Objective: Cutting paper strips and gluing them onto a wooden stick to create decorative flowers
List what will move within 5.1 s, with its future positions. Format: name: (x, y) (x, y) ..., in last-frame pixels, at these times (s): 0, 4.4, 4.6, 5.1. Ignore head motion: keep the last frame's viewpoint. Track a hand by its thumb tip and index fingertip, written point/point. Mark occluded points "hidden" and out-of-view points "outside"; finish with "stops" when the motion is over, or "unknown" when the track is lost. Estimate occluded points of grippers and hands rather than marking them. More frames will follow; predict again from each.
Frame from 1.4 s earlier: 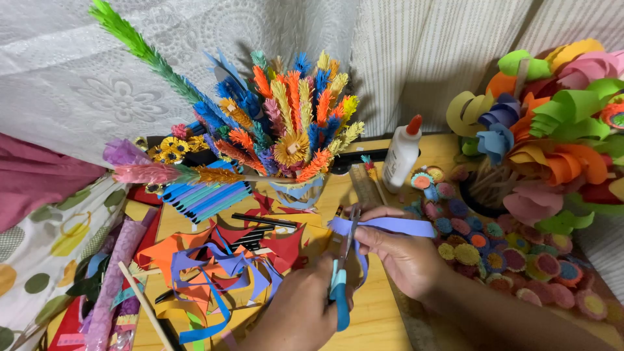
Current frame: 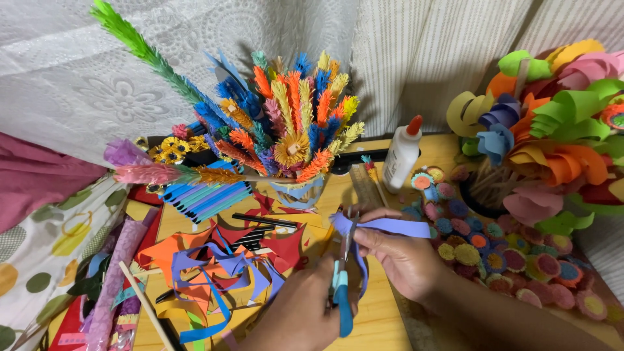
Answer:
long lavender paper strip: (369, 225) (359, 215) (358, 219) (367, 227)
left hand: (349, 301)/(347, 284) (362, 289)/(354, 269) (360, 296)/(352, 286) (357, 303)/(353, 285)

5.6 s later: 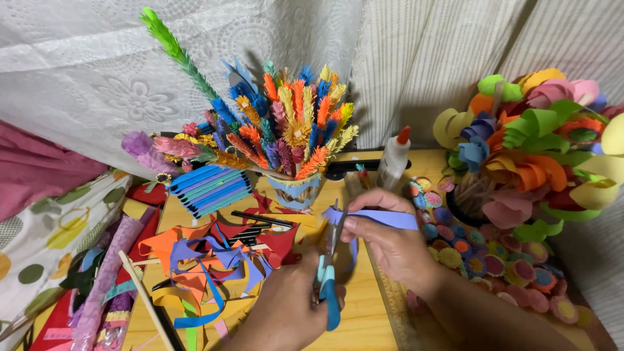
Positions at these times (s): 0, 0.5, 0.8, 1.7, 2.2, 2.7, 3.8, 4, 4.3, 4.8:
left hand: (341, 294)/(325, 273) (345, 298)/(333, 275) (344, 298)/(332, 274) (341, 292)/(335, 258) (341, 293)/(334, 256) (344, 300)/(337, 268) (342, 297)/(334, 278) (337, 295)/(333, 262) (339, 297)/(330, 287) (339, 297)/(329, 285)

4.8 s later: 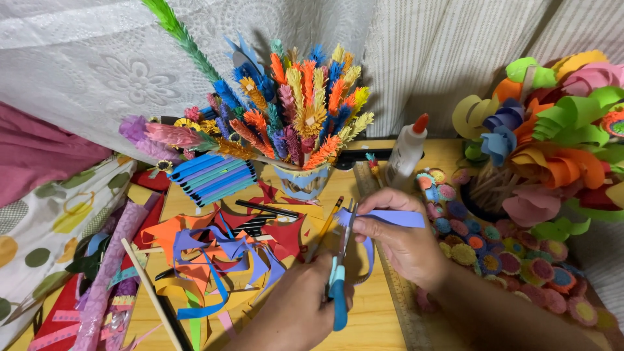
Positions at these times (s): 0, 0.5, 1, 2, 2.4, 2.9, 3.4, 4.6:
left hand: (346, 293)/(336, 281) (345, 291)/(336, 276) (344, 292)/(334, 279) (348, 294)/(341, 263) (347, 297)/(338, 279) (348, 294)/(341, 269) (353, 290)/(335, 275) (355, 290)/(341, 269)

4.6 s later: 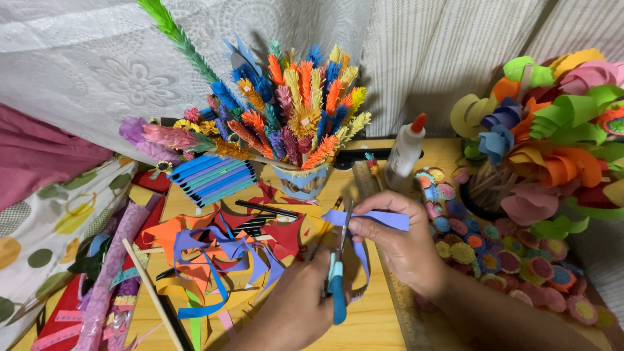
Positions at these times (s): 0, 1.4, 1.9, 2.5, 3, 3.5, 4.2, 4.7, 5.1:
left hand: (354, 291)/(339, 269) (353, 292)/(339, 271) (353, 293)/(341, 267) (349, 288)/(338, 275) (353, 292)/(342, 262) (352, 294)/(344, 262) (349, 293)/(342, 242) (354, 296)/(342, 262) (351, 297)/(344, 265)

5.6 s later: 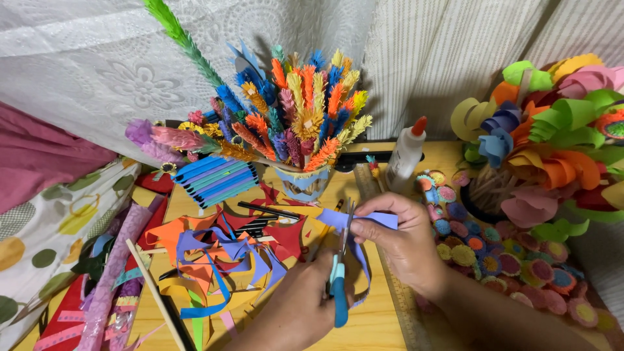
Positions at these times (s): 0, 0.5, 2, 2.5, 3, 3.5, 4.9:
left hand: (355, 295)/(343, 271) (357, 293)/(343, 272) (350, 297)/(342, 283) (354, 296)/(342, 262) (353, 299)/(344, 260) (357, 299)/(341, 274) (355, 302)/(341, 281)

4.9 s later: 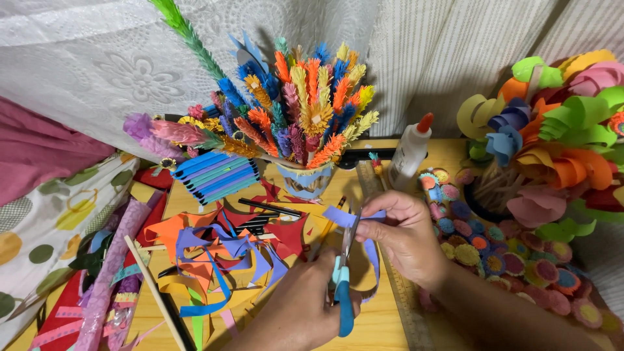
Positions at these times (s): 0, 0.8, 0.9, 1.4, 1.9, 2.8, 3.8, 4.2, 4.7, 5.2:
left hand: (358, 301)/(344, 279) (358, 298)/(337, 284) (360, 299)/(336, 287) (355, 298)/(338, 278) (356, 298)/(337, 281) (356, 299)/(341, 280) (345, 288)/(334, 277) (342, 290)/(335, 278) (347, 293)/(342, 263) (349, 293)/(345, 253)

